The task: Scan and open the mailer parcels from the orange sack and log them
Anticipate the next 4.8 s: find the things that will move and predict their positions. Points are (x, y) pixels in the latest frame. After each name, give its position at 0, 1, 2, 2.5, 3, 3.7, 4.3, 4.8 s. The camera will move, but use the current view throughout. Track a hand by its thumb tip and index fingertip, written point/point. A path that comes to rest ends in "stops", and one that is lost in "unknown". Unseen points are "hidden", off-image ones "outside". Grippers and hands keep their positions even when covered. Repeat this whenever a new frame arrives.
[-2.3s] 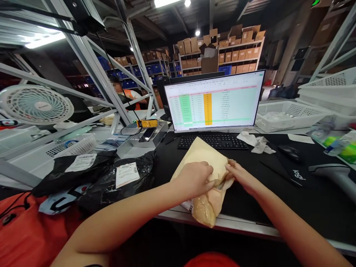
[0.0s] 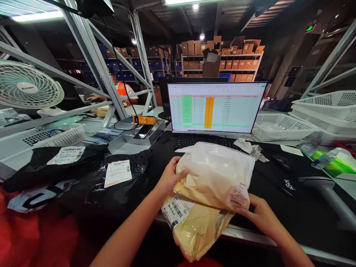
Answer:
translucent zip bag with garment: (214, 178) (203, 191) (205, 170) (221, 179) (217, 188) (203, 173) (210, 177) (215, 192)
left hand: (190, 171)/(183, 161) (171, 196)/(174, 182) (165, 161)/(163, 155) (167, 175)/(169, 172) (181, 179)/(187, 173) (155, 152)/(160, 153) (179, 178)/(189, 169) (179, 205)/(189, 176)
right hand: (235, 207)/(233, 206) (226, 186)/(225, 178) (227, 180)/(229, 169) (242, 185)/(244, 175) (234, 182)/(230, 167) (245, 169)/(244, 167) (256, 177)/(253, 174) (263, 198)/(261, 193)

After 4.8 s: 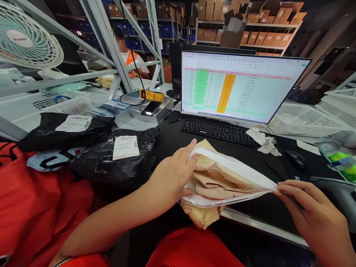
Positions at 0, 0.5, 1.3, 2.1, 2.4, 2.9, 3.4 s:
translucent zip bag with garment: (225, 180) (224, 177) (241, 168) (209, 172) (209, 172) (208, 173) (213, 174)
black computer mouse: (295, 159) (295, 159) (295, 159) (293, 152) (292, 150) (291, 154) hidden
left hand: (186, 186)/(199, 161) (230, 174)/(224, 156) (219, 150)/(218, 156) (178, 138)/(176, 144) (180, 148)/(175, 146) (187, 162)/(180, 161) (186, 163)/(182, 161)
right hand: (281, 195)/(277, 188) (271, 175)/(270, 174) (306, 167)/(309, 168) (273, 143)/(273, 141) (282, 147)/(288, 142) (287, 155)/(292, 149) unknown

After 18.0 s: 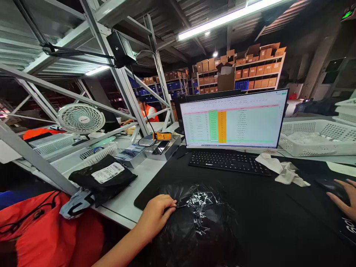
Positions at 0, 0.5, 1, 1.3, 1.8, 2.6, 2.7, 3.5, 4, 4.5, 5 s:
black plastic mailer: (197, 222) (199, 208) (194, 215) (187, 212) (196, 214) (188, 215) (186, 215) (205, 212) (199, 210) (199, 209) (200, 212)
blue and white packet: hidden hidden hidden hidden hidden hidden (210, 205) (210, 205) (210, 205) (210, 205) (202, 211)
thin black craft knife: hidden (311, 212) (265, 189) (198, 196) (291, 209) (303, 224) stops
left hand: (174, 207)/(175, 210) (180, 197)/(185, 197) (178, 189)/(178, 192) (180, 187)/(179, 192) (185, 194)/(183, 192) (193, 186)/(189, 192) (191, 182)/(189, 187) (193, 245)/(189, 225) (168, 240)/(161, 220) (160, 230)/(159, 212) (171, 237)/(176, 241)

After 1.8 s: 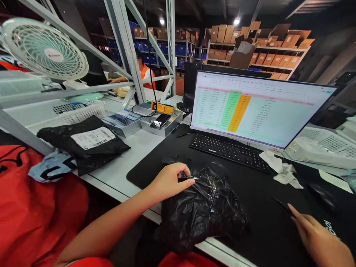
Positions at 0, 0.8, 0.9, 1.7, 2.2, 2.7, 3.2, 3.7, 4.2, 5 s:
black plastic mailer: (203, 204) (194, 203) (192, 203) (214, 204) (204, 198) (202, 196) (204, 200) (195, 193) (197, 185) (197, 204)
blue and white packet: hidden hidden (208, 190) (208, 190) (208, 190) (208, 190) (198, 194) (204, 188) (230, 180) (218, 189)
thin black craft knife: (285, 207) (293, 221) stops
left hand: (193, 182)/(188, 178) (202, 174)/(196, 179) (199, 169)/(196, 174) (207, 243)/(198, 217) (174, 232)/(163, 205) (160, 215)/(157, 193) (171, 222)/(177, 227) (174, 237)/(170, 213) (192, 198)/(192, 184) (190, 165)/(190, 172)
right hand: (297, 219)/(289, 204) (199, 205)/(204, 205) (202, 209)/(208, 218) (200, 248)/(210, 227) (193, 242)/(200, 248) (212, 247)/(216, 253) (193, 207)/(181, 200) (214, 200)/(202, 187) (254, 204)/(248, 194) (230, 228)/(216, 206)

